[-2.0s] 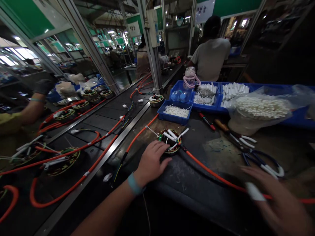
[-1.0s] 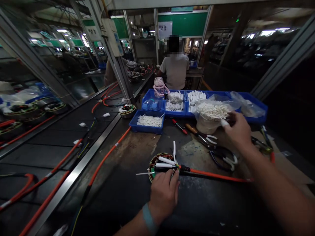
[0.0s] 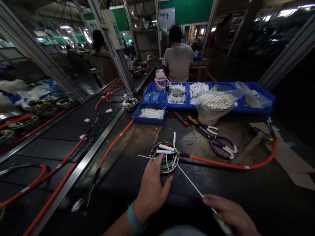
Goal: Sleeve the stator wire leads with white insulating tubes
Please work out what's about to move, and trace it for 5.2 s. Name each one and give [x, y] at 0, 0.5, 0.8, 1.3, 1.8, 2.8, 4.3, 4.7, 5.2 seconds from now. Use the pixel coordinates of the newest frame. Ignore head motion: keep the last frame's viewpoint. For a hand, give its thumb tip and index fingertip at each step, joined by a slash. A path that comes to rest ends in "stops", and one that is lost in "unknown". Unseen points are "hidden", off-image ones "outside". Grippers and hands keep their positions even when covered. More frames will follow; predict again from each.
thin white cable tie: [190, 182] [189, 182] [177, 167] stops
left hand: [168, 177]/[165, 156] [165, 173]/[163, 157] [172, 164]/[174, 161] [172, 162]/[177, 162] [177, 163]/[178, 162] [174, 161]/[177, 159] [175, 166]/[176, 163] stops
right hand: [221, 227]/[215, 219] [217, 215]/[210, 211] [184, 173]/[181, 173] [182, 172]/[184, 166] [182, 172]/[183, 167] [181, 172]/[182, 167] [179, 176]/[182, 169] stops

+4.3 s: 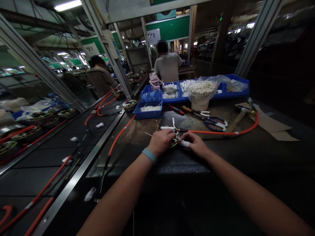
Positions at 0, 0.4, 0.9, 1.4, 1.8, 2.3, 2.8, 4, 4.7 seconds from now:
round stator with orange cable: [168, 138] [168, 137] [169, 137] [168, 136] [168, 136] [167, 137] [169, 141] [151, 146] [149, 146]
thin white cable tie: [178, 139] [178, 139] [178, 138] [179, 144] [179, 138] [172, 139] [166, 141] hidden hidden
left hand: [176, 139]/[177, 137] [175, 138]/[176, 138] [175, 138]/[175, 137] [177, 141]/[182, 139] [179, 140]/[181, 138] [177, 147]/[171, 143] [154, 154]/[158, 146] [143, 146]/[144, 146] [144, 147]/[147, 147]
right hand: [181, 144]/[182, 140] [180, 143]/[182, 141] [180, 144]/[181, 141] [179, 143]/[182, 140] [180, 142]/[183, 144] [168, 130]/[168, 135] [231, 138]/[229, 136] [155, 148]/[155, 138] [156, 148]/[156, 146]

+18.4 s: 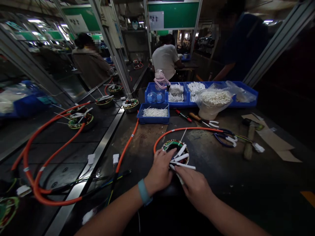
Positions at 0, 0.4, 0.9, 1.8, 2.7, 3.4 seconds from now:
white insulating tube: [186, 166] [186, 163] [183, 163] [183, 159] [184, 158] [186, 159]
left hand: [169, 171]/[178, 150] [172, 169]/[178, 154] [172, 165]/[177, 154] [179, 162]/[183, 156] [183, 163]/[182, 155] [182, 163]/[186, 152]
right hand: [186, 176]/[174, 168] [185, 171]/[179, 165] [198, 174]/[192, 166] [189, 155]/[182, 153] [195, 142]/[192, 140] [231, 160]/[226, 155]

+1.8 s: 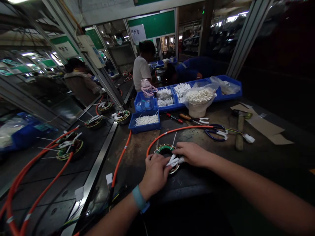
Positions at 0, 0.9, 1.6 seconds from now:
right hand: [180, 157]/[174, 156] [183, 144]/[180, 142] [216, 155]/[210, 152]

